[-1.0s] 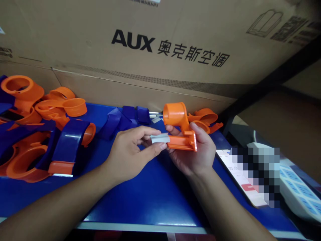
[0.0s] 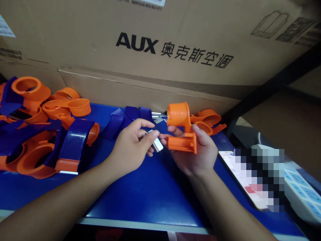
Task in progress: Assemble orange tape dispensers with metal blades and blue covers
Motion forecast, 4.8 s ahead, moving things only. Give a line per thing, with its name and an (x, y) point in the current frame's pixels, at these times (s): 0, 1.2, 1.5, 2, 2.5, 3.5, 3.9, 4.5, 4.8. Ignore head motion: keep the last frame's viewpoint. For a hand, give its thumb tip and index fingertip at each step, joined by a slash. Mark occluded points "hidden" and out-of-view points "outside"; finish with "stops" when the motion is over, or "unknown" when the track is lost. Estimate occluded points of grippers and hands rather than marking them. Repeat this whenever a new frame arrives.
orange tape dispenser body: (184, 127) (191, 126) (192, 126) (193, 126) (193, 127) (201, 125) (255, 122) (272, 123) (263, 121)
serrated metal blade: (155, 142) (161, 146) (160, 149) (166, 149) (178, 156) (181, 151) (219, 135) (225, 132) (218, 131)
left hand: (159, 130)/(154, 129) (163, 133)/(162, 139) (163, 134)/(160, 141) (162, 138)/(159, 137) (176, 159)/(177, 150) (171, 163)/(175, 142) (161, 132)/(166, 125) (188, 121)/(185, 118) (187, 126)/(184, 124)
right hand: (193, 121)/(181, 122) (200, 129)/(193, 121) (196, 133)/(194, 122) (194, 134)/(196, 123) (197, 132)/(197, 125) (204, 129)/(205, 123) (263, 123)/(261, 127) (272, 125)/(274, 128) (261, 124)/(266, 127)

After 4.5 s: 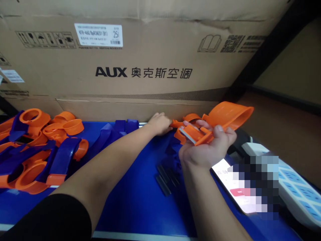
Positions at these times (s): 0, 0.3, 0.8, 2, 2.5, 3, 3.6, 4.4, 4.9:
orange tape dispenser body: (218, 124) (212, 123) (190, 123) (154, 132) (145, 135) (142, 138) (142, 138) (148, 132) (166, 120)
serrated metal blade: (188, 136) (182, 135) (170, 142) (148, 156) (146, 164) (145, 166) (145, 167) (138, 153) (151, 140)
black plastic roller: hidden hidden hidden (129, 145) (136, 159) (137, 160) (137, 159) (140, 149) (154, 137)
left hand: (172, 128)/(170, 125) (171, 132)/(169, 131) (148, 125)/(151, 111) (131, 149)/(129, 140) (142, 162)/(142, 154) (143, 160)/(142, 158) (144, 160)/(141, 156) (139, 156)/(135, 143) (138, 148)/(137, 137)
right hand: (217, 125)/(222, 128) (210, 125)/(217, 127) (188, 125)/(194, 125) (157, 132)/(156, 129) (148, 137)/(147, 134) (144, 140)/(146, 136) (143, 139)/(145, 137) (148, 132)/(147, 134) (150, 127)/(162, 121)

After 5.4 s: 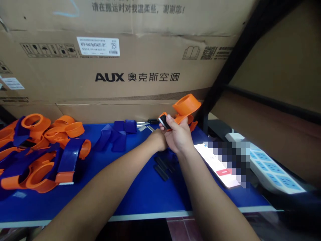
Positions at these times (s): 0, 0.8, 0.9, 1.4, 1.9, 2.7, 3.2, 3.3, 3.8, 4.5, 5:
orange tape dispenser body: (183, 111) (143, 123) (141, 123) (140, 124) (142, 123) (142, 123) (142, 124) (142, 124) (140, 124) (139, 126) (139, 126)
serrated metal blade: (162, 124) (136, 147) (136, 147) (135, 149) (135, 148) (135, 149) (135, 150) stops
black plastic roller: (165, 121) (136, 142) (135, 142) (134, 144) (134, 144) (134, 144) (134, 145) (134, 145) (136, 146) stops
small blue plastic flap: hidden (125, 136) (125, 137) (125, 139) (130, 139) (127, 142) (127, 143) (127, 142) (130, 141) (131, 141) (130, 145)
left hand: (178, 137)/(176, 131) (128, 136)/(128, 130) (128, 136)/(130, 130) (129, 138)/(130, 129) (129, 146)/(130, 124) (131, 146)/(134, 128) (133, 147)/(138, 131) (131, 146)/(136, 129) (134, 144)/(133, 141) (131, 140)/(134, 140) (131, 143)/(135, 135)
right hand: (165, 114)/(177, 113) (135, 139)/(140, 130) (134, 139)/(139, 130) (133, 140)/(138, 131) (133, 140)/(139, 129) (133, 141)/(138, 129) (133, 142)/(139, 129) (133, 141)/(139, 129) (133, 141)/(139, 131) (132, 142)/(139, 132) (132, 143)/(138, 133)

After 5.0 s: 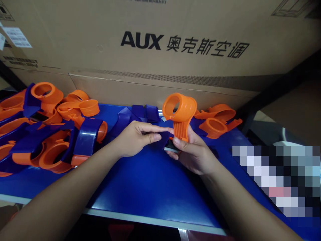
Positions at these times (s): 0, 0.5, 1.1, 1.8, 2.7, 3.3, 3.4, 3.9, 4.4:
orange tape dispenser body: (180, 116) (180, 116) (180, 116) (181, 117) (184, 115) (185, 115) (186, 114) (182, 115) (167, 126)
serrated metal blade: (171, 150) (170, 150) (171, 150) (171, 153) (170, 149) (170, 148) (171, 148) (174, 148) (173, 161)
black plastic roller: (172, 145) (170, 145) (172, 145) (170, 147) (171, 144) (172, 144) (172, 144) (176, 143) (175, 154)
small blue plastic flap: (164, 139) (164, 139) (163, 139) (162, 138) (164, 138) (165, 134) (165, 133) (167, 136) (166, 150)
left hand: (164, 137)/(172, 128) (162, 136)/(173, 130) (165, 136)/(171, 131) (163, 132)/(165, 131) (166, 133)/(166, 130) (170, 139)/(167, 132) (169, 139)/(168, 132) (169, 142)/(172, 130) (169, 157)/(172, 149)
right hand: (170, 138)/(173, 125) (170, 141)/(175, 124) (171, 141)/(175, 123) (172, 142)/(173, 127) (171, 140)/(176, 124) (172, 138)/(176, 123) (171, 138)/(176, 123) (176, 136)/(177, 121) (173, 128)/(166, 129)

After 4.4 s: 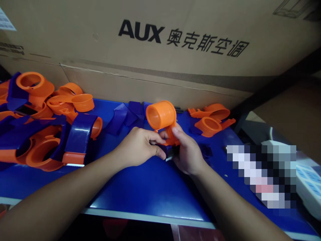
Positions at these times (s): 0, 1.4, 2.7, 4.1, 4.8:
orange tape dispenser body: (165, 123) (168, 123) (178, 119) (157, 109) (175, 109)
serrated metal blade: (169, 159) (174, 161) (175, 148) hidden (166, 134)
black plastic roller: (172, 152) (176, 154) (177, 143) hidden hidden
small blue plastic flap: (163, 148) (167, 152) (165, 140) hidden hidden
curved blue plastic cover: (117, 120) (117, 120) (118, 113) (135, 114) (149, 114)
left hand: (165, 155)/(168, 147) (165, 153)/(173, 148) (125, 120)/(119, 118) (153, 120)/(134, 95) (162, 126)/(156, 102)
right hand: (170, 126)/(164, 126) (174, 129)/(169, 134) (176, 124)/(173, 117) (177, 127)/(185, 118) (173, 122)/(171, 122)

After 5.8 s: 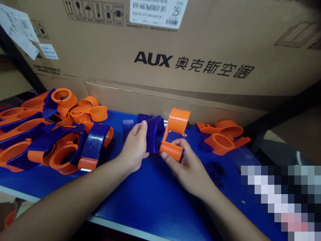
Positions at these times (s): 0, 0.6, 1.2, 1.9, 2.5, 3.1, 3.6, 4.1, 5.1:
orange tape dispenser body: (175, 133) (176, 134) (172, 137) (174, 137) (175, 139) (179, 140) (184, 142) (183, 144) (176, 141)
curved blue plastic cover: (153, 134) (148, 133) (146, 130) (151, 129) (156, 131) (168, 139) (172, 139) (172, 142) (166, 131)
left hand: (148, 117)/(151, 128) (146, 120)/(154, 127) (143, 116)/(152, 126) (153, 125)/(158, 130) (164, 132)/(158, 124) (164, 139)/(162, 126) (173, 159)/(170, 129) (174, 161)/(167, 128) (173, 146)/(167, 138)
right hand: (162, 151)/(170, 149) (159, 157)/(162, 156) (157, 159)/(159, 158) (157, 159)/(161, 162) (158, 164)/(159, 161) (159, 162)/(162, 161) (163, 161)/(163, 157) (164, 162)/(165, 164) (162, 161)/(165, 163)

